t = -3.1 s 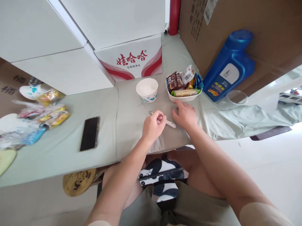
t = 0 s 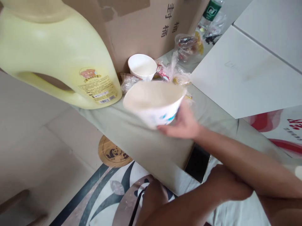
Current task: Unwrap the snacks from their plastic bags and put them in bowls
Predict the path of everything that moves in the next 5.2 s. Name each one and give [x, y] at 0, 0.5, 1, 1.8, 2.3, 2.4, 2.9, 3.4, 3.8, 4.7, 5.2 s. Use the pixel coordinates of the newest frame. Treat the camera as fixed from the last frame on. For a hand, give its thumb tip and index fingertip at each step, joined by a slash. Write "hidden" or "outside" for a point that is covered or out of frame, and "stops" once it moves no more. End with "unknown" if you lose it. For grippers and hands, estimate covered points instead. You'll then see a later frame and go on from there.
white paper bowl with blue pattern: [155, 104] [130, 117] stops
clear plastic bowl: [186, 48] [186, 48] [185, 48] [184, 45] [207, 93] [215, 95] outside [280, 146] stops
bunch of bagged red and pink snacks: [187, 46] [187, 46] [185, 44] [187, 38] [210, 104] [215, 111] [219, 105] stops
right hand: [154, 121]/[164, 77] [173, 107]/[168, 86] [177, 61]/[183, 53] [185, 51]/[184, 50] [240, 87]/[242, 90] [249, 92]/[252, 93] outside outside/[294, 181] [296, 193]/[284, 185] [281, 205]/[268, 195] [269, 197]/[257, 188]

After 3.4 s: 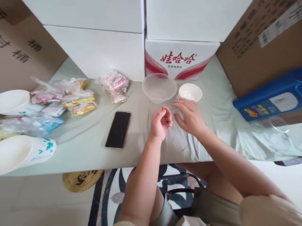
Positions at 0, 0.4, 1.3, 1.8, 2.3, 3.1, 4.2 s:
bunch of yellow snack sticks: [79, 99] [79, 99] [81, 101] [84, 103] [116, 109] [172, 120] [178, 115]
clear plastic bag: [79, 98] [79, 98] [81, 101] [84, 103] [117, 109] [173, 120] [177, 115]
bagged orange-yellow snack: [83, 109] [83, 109] [83, 109] [83, 109] [90, 111] [109, 116] [109, 116]
left hand: [165, 108]/[166, 113] [165, 106]/[164, 113] [96, 118]/[88, 113] [95, 117]/[92, 115] unknown
right hand: [175, 113]/[170, 106] [187, 109]/[183, 109] [174, 126]/[170, 124] [170, 126]/[166, 125] [171, 125]/[166, 125] [200, 125]/[199, 108] [193, 125]/[184, 118]

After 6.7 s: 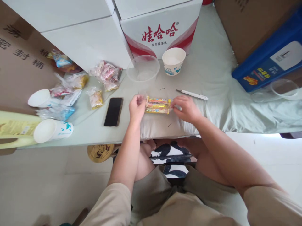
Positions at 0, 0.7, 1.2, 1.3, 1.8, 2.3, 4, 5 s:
bunch of yellow snack sticks: [158, 105] [164, 106] [161, 111] [162, 111] [157, 115] [161, 114] hidden [143, 66]
clear plastic bag: [158, 105] [157, 108] [152, 115] [153, 115] [154, 119] [151, 122] [150, 110] [153, 111]
left hand: [145, 101]/[143, 97] [141, 105]/[141, 107] [137, 102]/[137, 107] [142, 104]/[139, 105] [150, 109]/[151, 110] [141, 103]/[143, 106] [141, 98]/[145, 102] [130, 98]/[129, 99]
right hand: [175, 108]/[170, 108] [181, 108]/[176, 105] [168, 122]/[170, 125] [168, 122]/[169, 125] [167, 122]/[155, 106] [164, 119]/[158, 108] unknown

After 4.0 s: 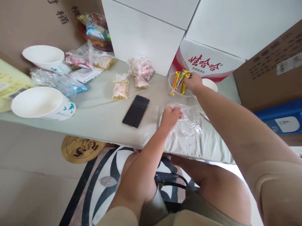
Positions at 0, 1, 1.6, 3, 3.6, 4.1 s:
clear plastic bag: [184, 122] [184, 125] [195, 122] [195, 125] [192, 127] [186, 130]
left hand: [179, 108]/[182, 113] [166, 103]/[164, 104] [172, 128]/[171, 128] [181, 122]/[172, 109] [173, 126]/[173, 117] [173, 123]/[175, 112]

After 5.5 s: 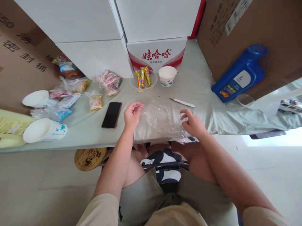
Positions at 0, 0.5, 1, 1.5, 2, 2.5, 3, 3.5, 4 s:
clear plastic bag: [163, 119] [165, 121] [171, 132] [168, 117] [166, 114] [165, 121] [166, 114] [164, 112] [166, 114]
left hand: [141, 107]/[140, 106] [150, 110]/[149, 107] [155, 115]/[158, 110] [153, 106]/[158, 107] [157, 111]/[159, 108] [155, 105]/[158, 116] [159, 114]/[154, 108] [158, 112]/[157, 109] [158, 113]/[155, 110]
right hand: [184, 123]/[179, 115] [184, 123]/[183, 123] [178, 133]/[175, 116] [171, 114]/[173, 114] [174, 113]/[171, 108] [174, 109]/[176, 118] [171, 114]/[173, 105] [169, 114]/[173, 113] [174, 112]/[178, 109]

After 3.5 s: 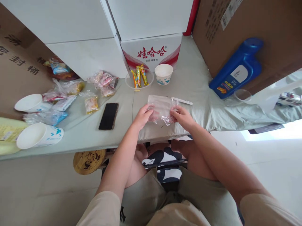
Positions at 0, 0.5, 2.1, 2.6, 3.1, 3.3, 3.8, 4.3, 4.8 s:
white craft knife: [181, 100] [181, 100] [181, 100] [181, 100] [181, 100] [181, 100] [181, 101] [168, 101] [170, 106]
bagged white and pink snack: [101, 78] [101, 78] [101, 78] [101, 79] [107, 69] [135, 69] [155, 105] [150, 100] [141, 99]
left hand: [156, 110]/[155, 107] [156, 111]/[152, 108] [160, 103]/[161, 106] [159, 108]/[161, 111] unknown
right hand: [168, 111]/[171, 111] [172, 110]/[176, 106] [152, 65]/[158, 66] [98, 82]/[93, 73] [96, 73]/[98, 68] [122, 78]/[124, 62] [171, 108]/[166, 102] [171, 103]/[169, 110] [170, 107]/[168, 108]

